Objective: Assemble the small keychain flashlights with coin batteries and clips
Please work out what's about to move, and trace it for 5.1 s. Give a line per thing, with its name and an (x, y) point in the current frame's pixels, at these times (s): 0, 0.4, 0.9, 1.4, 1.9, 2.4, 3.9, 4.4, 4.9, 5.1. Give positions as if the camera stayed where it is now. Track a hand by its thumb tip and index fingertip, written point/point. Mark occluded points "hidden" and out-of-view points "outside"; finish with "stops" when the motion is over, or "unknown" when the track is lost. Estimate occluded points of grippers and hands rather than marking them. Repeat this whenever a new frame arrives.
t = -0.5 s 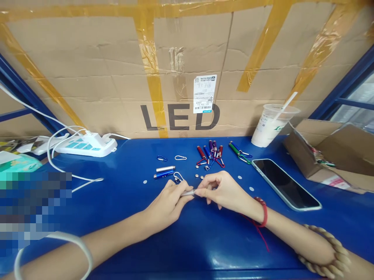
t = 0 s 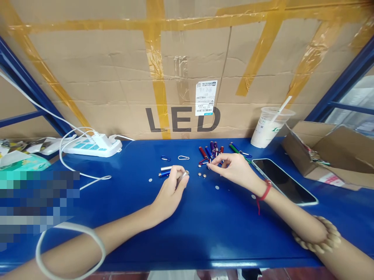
silver flashlight body: (183, 177) (186, 178) (188, 179) (187, 179) (187, 177) (187, 178) (190, 185) (192, 191) (193, 195) (196, 194)
small silver coin battery: hidden hidden hidden (207, 171) (209, 168) hidden (208, 169) (205, 173) (204, 181) (203, 176)
left hand: (187, 175)/(187, 176) (189, 177)/(189, 179) (191, 178)/(191, 179) (191, 178)/(191, 180) (189, 177)/(190, 179) (190, 177)/(190, 180) (193, 184)/(195, 191) (196, 192)/(194, 197) (198, 195)/(196, 202) (197, 193)/(196, 201)
right hand: (208, 165)/(212, 168) (212, 170)/(218, 176) (209, 172)/(216, 176) (209, 171)/(211, 174) (213, 171)/(212, 173) (209, 168)/(206, 171) (208, 170)/(207, 167) (202, 174)/(200, 171) (199, 184)/(198, 180) (201, 179)/(198, 176)

